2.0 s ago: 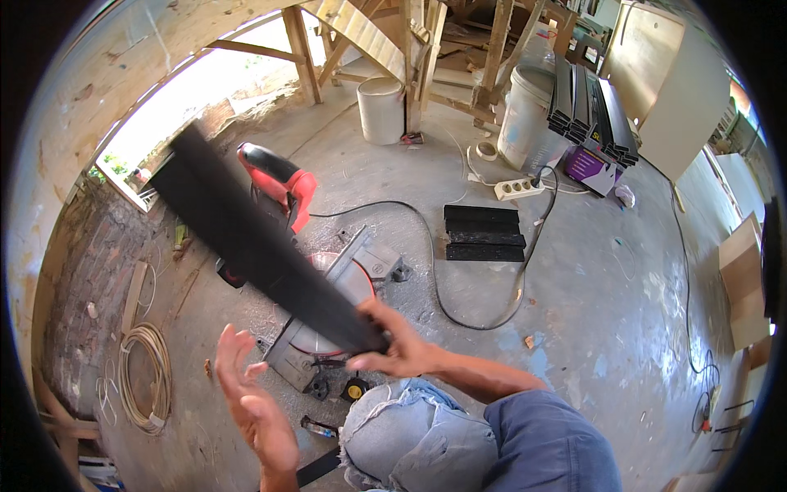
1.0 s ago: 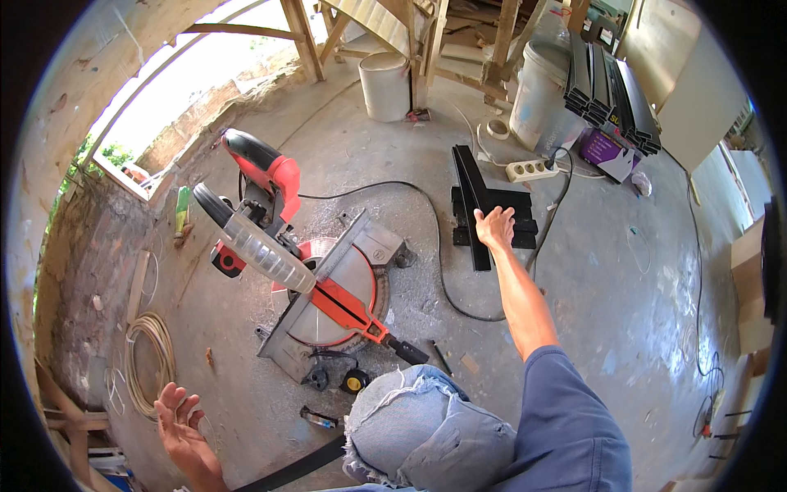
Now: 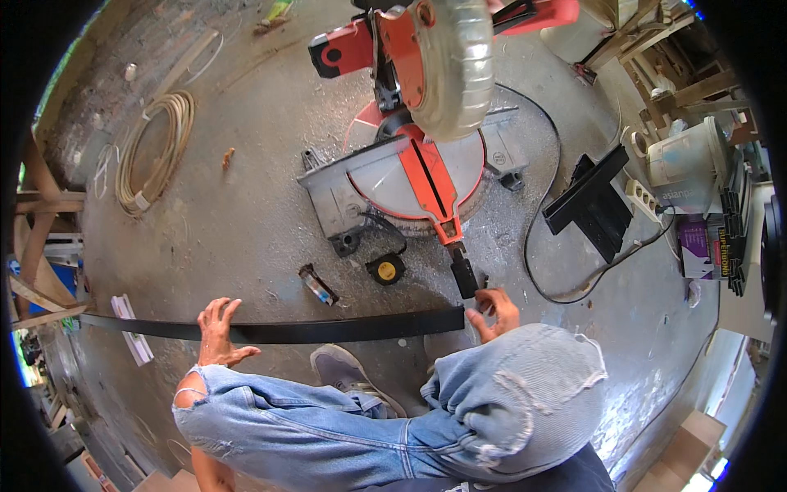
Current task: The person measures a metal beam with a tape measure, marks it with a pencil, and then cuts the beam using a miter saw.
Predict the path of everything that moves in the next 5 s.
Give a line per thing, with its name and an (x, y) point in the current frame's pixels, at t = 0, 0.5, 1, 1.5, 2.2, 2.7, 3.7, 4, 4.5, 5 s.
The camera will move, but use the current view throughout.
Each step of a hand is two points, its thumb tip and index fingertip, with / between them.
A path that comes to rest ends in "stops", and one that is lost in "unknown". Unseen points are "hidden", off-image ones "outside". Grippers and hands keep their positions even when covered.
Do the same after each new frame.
long black metal beam: (264, 333) (257, 326) (306, 257) (328, 195) (327, 187) (302, 203) (286, 214) stops
black and yellow tape measure: (386, 269) (386, 269) (386, 269) (386, 269) (386, 269) (381, 270) (285, 229) (250, 243) stops
left hand: (253, 353)/(238, 305) (200, 336)/(201, 315) (237, 293)/(235, 261) (272, 241)/(267, 209) (294, 230)/(288, 189) (286, 221)/(274, 175) (296, 240)/(289, 227) (254, 239)/(250, 241) (252, 244)/(248, 247) (259, 242)/(254, 245)
right hand: (470, 313)/(480, 295) (459, 322)/(469, 303) (555, 185)/(552, 177) (539, 133)/(536, 132) (545, 122)/(536, 129) (400, 287)/(382, 267) (420, 201)/(416, 199) (553, 137)/(552, 139) (545, 127)/(543, 127) (553, 132)/(550, 133)

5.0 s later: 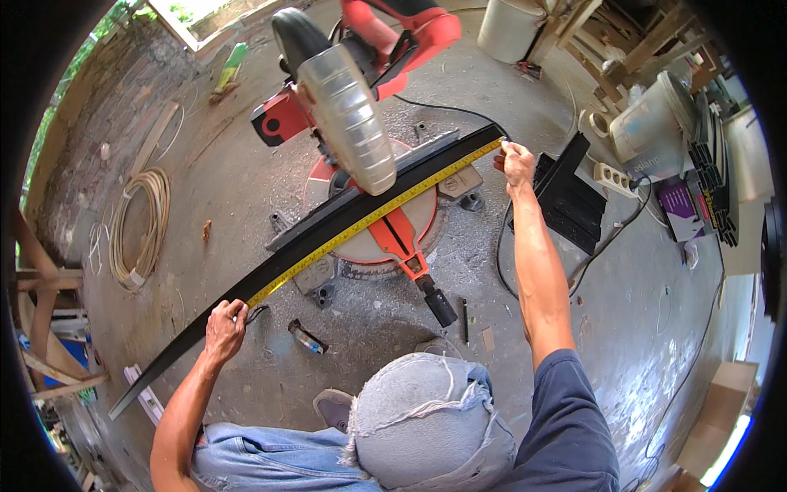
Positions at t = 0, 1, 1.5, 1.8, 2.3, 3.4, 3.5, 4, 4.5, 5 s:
black and yellow tape measure: (241, 311) (240, 313) (239, 311) (239, 310) hidden (239, 311) (239, 311) (246, 322) (289, 352) (391, 326)
dark pencil: (465, 320) (417, 240) (355, 214) (356, 217) (354, 219) (353, 220) (354, 219) (451, 231) (480, 327) (488, 333)
right hand: (503, 140)/(501, 142) (421, 247)/(416, 243) (348, 222)/(342, 222) (349, 228)/(342, 230) (346, 228)/(342, 231) (344, 229)/(341, 230) (345, 228)/(342, 230) (442, 222)/(423, 226) (471, 342)/(481, 339) outside

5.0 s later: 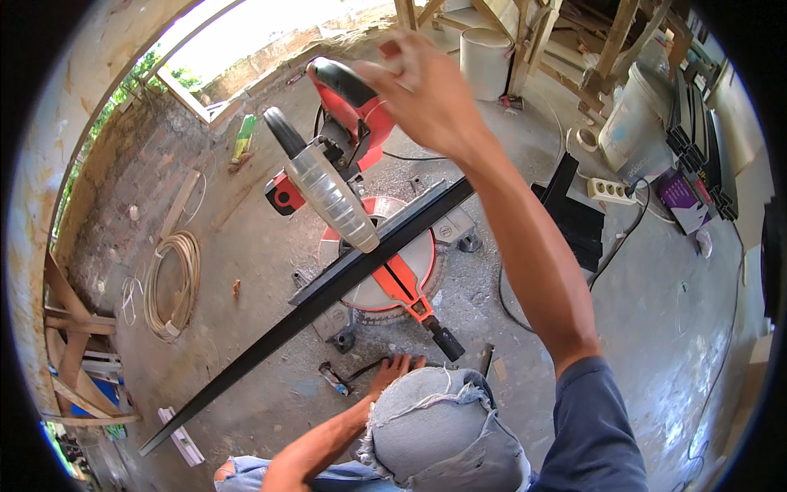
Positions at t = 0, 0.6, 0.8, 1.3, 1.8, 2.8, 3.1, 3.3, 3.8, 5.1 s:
long black metal beam: (301, 316) (301, 316) (294, 323) (303, 312) (302, 311) (285, 334) stops
red and black miter saw: (350, 221) (334, 218) (334, 216) (335, 217) (340, 224) (351, 243) (352, 251) stops
left hand: (415, 383)/(416, 362) (277, 358)/(260, 323) (267, 361)/(264, 330) (286, 346)/(281, 311) (288, 343)/(280, 311) (333, 300)/(314, 283) (330, 302)/(310, 285) stops
right hand: (363, 79)/(385, 62) (314, 99)/(317, 98) (314, 103)/(316, 100) (316, 105)/(322, 103) (332, 119)/(342, 101) (403, 228)/(414, 172) (415, 249)/(424, 194) (416, 251)/(425, 193) stops

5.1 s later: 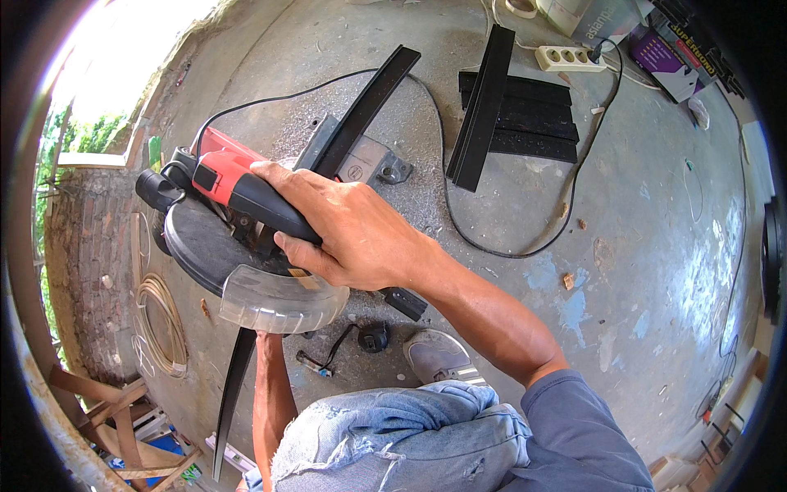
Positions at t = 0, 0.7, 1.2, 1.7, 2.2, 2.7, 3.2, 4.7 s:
long black metal beam: (243, 346) hidden hidden hidden hidden hidden (255, 326) (261, 331)
red and black miter saw: (258, 244) (257, 245) (260, 244) (259, 243) (262, 242) (242, 240) (218, 251) (242, 228)
right hand: (291, 242)/(270, 162) (285, 240)/(267, 161) (290, 240)/(267, 162) (291, 241)/(268, 158) (291, 243)/(270, 165) (277, 211)/(277, 160) (217, 140)/(260, 171) (233, 78)/(264, 138)

